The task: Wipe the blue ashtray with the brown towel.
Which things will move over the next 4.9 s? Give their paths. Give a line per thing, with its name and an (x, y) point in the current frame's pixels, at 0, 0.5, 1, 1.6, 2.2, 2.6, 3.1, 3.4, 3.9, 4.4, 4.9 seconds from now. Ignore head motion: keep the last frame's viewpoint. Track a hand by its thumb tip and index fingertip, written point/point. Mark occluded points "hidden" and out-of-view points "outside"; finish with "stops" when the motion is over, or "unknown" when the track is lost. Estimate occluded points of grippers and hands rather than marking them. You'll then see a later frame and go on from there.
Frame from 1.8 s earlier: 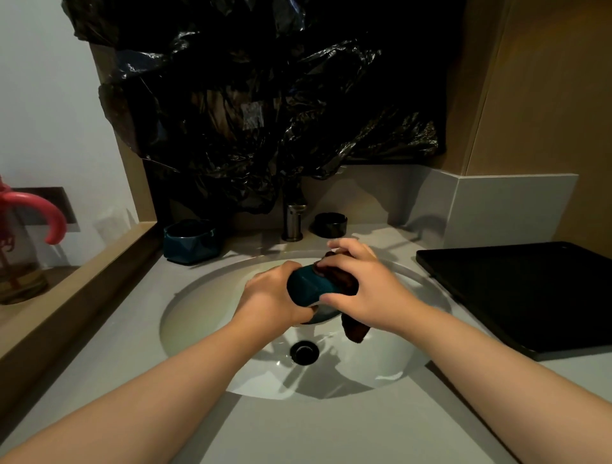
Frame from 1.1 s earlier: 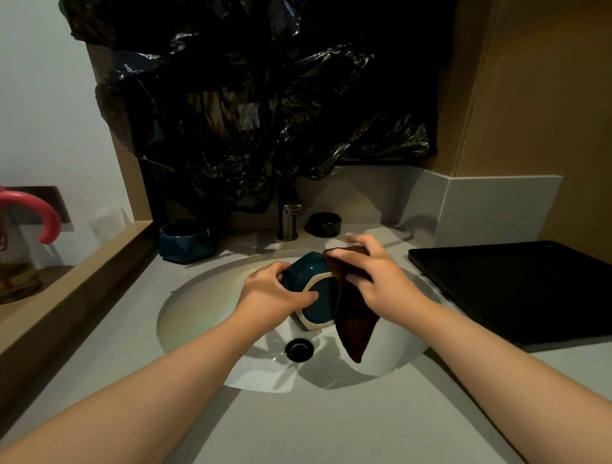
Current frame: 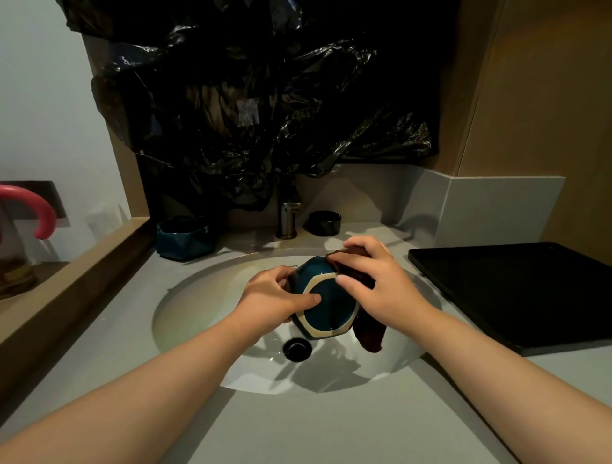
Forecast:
blue faceted ceramic ashtray: (323, 298) (320, 283) (320, 274) (318, 269) (331, 286) (332, 287) (333, 292) (318, 285) (319, 284) (322, 292) (322, 286)
brown towel: (366, 322) (358, 320) (358, 319) (355, 326) (398, 333) (400, 336) (377, 308) (357, 314) (362, 321) (371, 333) (379, 331)
left hand: (320, 296)/(306, 275) (319, 302)/(309, 258) (318, 294)/(304, 250) (316, 282)/(296, 251) (317, 307)/(311, 270) (325, 308)/(321, 258) (327, 310)/(322, 268) (319, 300)/(308, 260) (321, 296)/(307, 259) (325, 304)/(316, 266) (321, 293)/(304, 260)
right hand: (338, 273)/(328, 255) (345, 257)/(332, 245) (354, 247)/(339, 239) (351, 272)/(341, 247) (342, 300)/(342, 261) (347, 301)/(336, 254) (348, 259)/(355, 256) (339, 266)/(322, 256) (342, 261)/(325, 251) (334, 270)/(311, 262) (353, 268)/(340, 252)

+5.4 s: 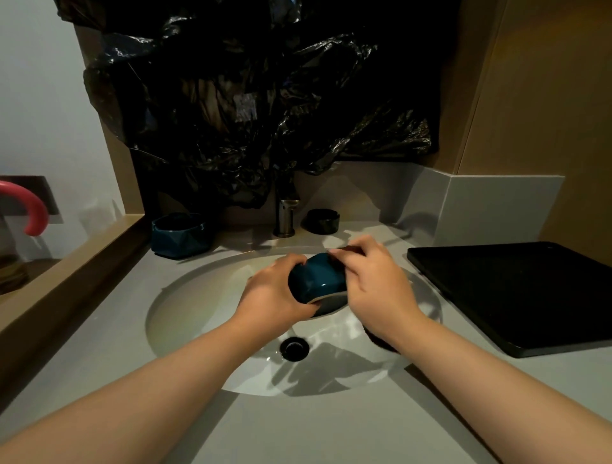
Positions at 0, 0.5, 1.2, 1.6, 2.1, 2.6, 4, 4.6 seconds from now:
blue faceted ceramic ashtray: (319, 283) (320, 275) (333, 296) (325, 292) (321, 294) (319, 296) (329, 283) (331, 290)
brown towel: (378, 340) (408, 319) (401, 335) (395, 327) (360, 320) (368, 326) (381, 316) (401, 331)
left hand: (323, 298)/(311, 258) (319, 289)/(301, 254) (325, 312)/(328, 260) (324, 306)/(313, 268) (324, 306)/(316, 271) (323, 306)/(314, 274) (325, 300)/(315, 261) (319, 305)/(315, 269)
right hand: (347, 261)/(328, 246) (362, 263)/(357, 278) (344, 306)/(336, 263) (341, 298)/(340, 259) (330, 265)/(323, 260) (330, 274)/(330, 254) (364, 248)/(354, 241) (343, 303)/(340, 266)

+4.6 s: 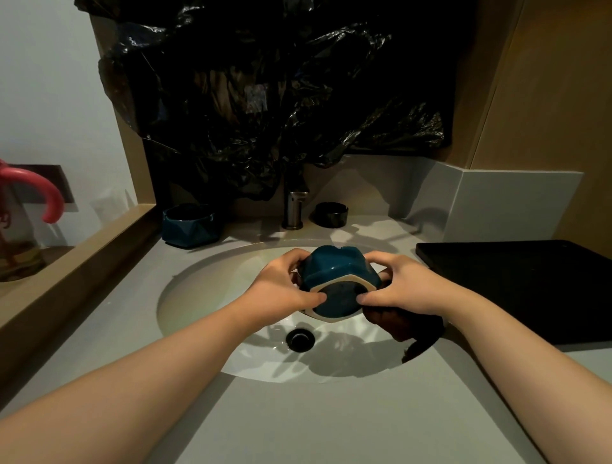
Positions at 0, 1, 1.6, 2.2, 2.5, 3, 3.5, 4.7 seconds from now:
blue faceted ceramic ashtray: (338, 282) (343, 282) (330, 279) (325, 275) (332, 259) (335, 260) (333, 272) (334, 307)
brown towel: (407, 324) (396, 302) (372, 312) (386, 311) (392, 310) (378, 306) (397, 309) (373, 331)
left hand: (326, 296)/(323, 261) (335, 302)/(333, 256) (329, 291)/(319, 251) (334, 294)/(327, 256) (328, 282)/(316, 244) (330, 279)/(313, 240) (330, 287)/(314, 249) (330, 295)/(323, 301)
right hand: (349, 295)/(347, 259) (360, 233)/(370, 228) (357, 253)/(339, 245) (345, 256)/(332, 251) (385, 241)/(381, 231) (374, 233)/(364, 230) (374, 231)/(367, 225) (330, 274)/(319, 271)

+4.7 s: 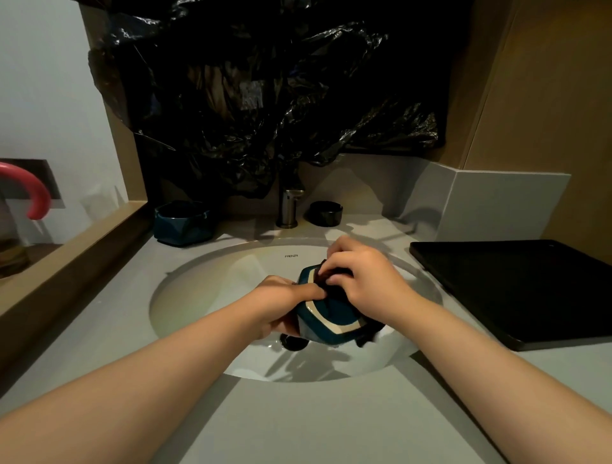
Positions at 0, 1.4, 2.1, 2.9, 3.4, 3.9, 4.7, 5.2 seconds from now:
blue faceted ceramic ashtray: (330, 305) (308, 268) (324, 280) (336, 293) (303, 261) (303, 269) (322, 252) (332, 291)
brown towel: (369, 329) (347, 329) (404, 324) (381, 303) (361, 323) (370, 323) (384, 323) (420, 326)
left hand: (326, 294)/(319, 300) (302, 253)/(297, 267) (316, 271)/(309, 277) (325, 277)/(320, 279) (293, 253)/(292, 266) (301, 260)/(301, 274) (312, 260)/(315, 252) (324, 301)/(322, 246)
right hand: (326, 273)/(315, 269) (306, 272)/(304, 265) (348, 274)/(337, 268) (353, 249)/(347, 238) (327, 270)/(319, 267) (314, 286)/(307, 280) (337, 257)/(334, 268) (342, 302)/(344, 267)

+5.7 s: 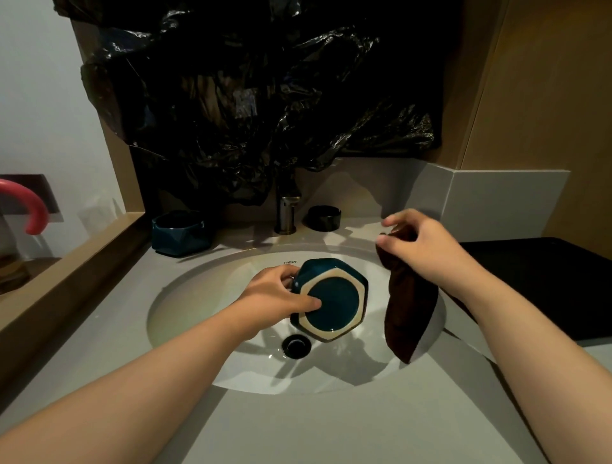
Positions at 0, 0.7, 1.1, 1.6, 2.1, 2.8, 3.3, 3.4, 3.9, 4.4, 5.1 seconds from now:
blue faceted ceramic ashtray: (330, 298) (315, 269) (311, 269) (317, 275) (337, 272) (341, 273) (338, 298) (339, 298) (313, 269) (308, 272) (318, 283)
brown towel: (408, 298) (379, 311) (363, 317) (387, 326) (393, 326) (399, 325) (402, 332) (402, 333) (397, 296) (352, 351) (386, 346)
left hand: (322, 301)/(311, 272) (308, 269)/(308, 272) (306, 267)/(304, 271) (309, 274)/(304, 277) (316, 300)/(320, 256) (290, 280)/(294, 224) (309, 274)/(324, 291) (311, 279)/(326, 291) (303, 267)/(299, 258) (307, 265)/(299, 264) (315, 270)/(305, 281)
right hand: (371, 236)/(377, 222) (343, 255)/(343, 253) (330, 261)/(334, 260) (335, 274)/(337, 272) (366, 242)/(358, 283) (361, 247)/(346, 271) (354, 268)/(343, 290) (357, 268)/(343, 290) (388, 270)/(380, 246) (309, 325)/(312, 275) (353, 308)/(331, 312)

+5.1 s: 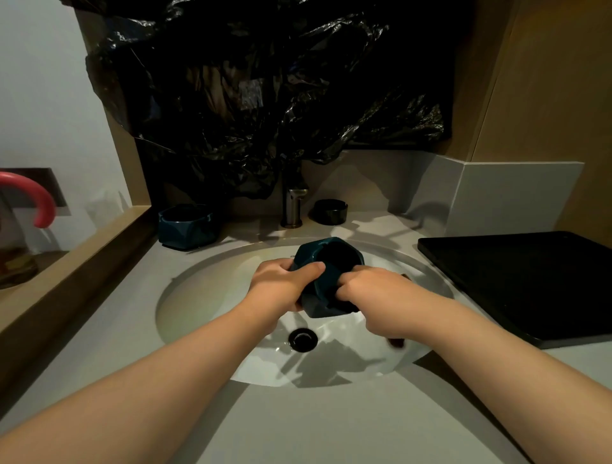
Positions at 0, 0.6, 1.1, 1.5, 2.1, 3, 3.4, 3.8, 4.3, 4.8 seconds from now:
blue faceted ceramic ashtray: (326, 276) (321, 285) (331, 306) (334, 297) (336, 304) (320, 278) (319, 264) (332, 267) (339, 309) (320, 281)
brown towel: (395, 340) (379, 354) (367, 302) (366, 251) (376, 257) (384, 335) (376, 312) (387, 322) (412, 329) (403, 280)
left hand: (323, 264)/(312, 275) (321, 267)/(307, 282) (316, 268)/(312, 285) (321, 270)/(315, 287) (328, 272)/(319, 293) (313, 259)/(303, 274) (302, 261)/(307, 262) (315, 271)/(320, 268) (318, 286)/(325, 293) (311, 267)/(306, 275)
right hand: (362, 302)/(339, 306) (354, 310)/(342, 320) (365, 291)/(341, 283) (363, 286)/(352, 288) (357, 297)/(345, 296) (354, 293)/(335, 291) (354, 248)/(348, 285) (352, 273)/(353, 283) (359, 296)/(362, 305) (390, 266)/(383, 234)

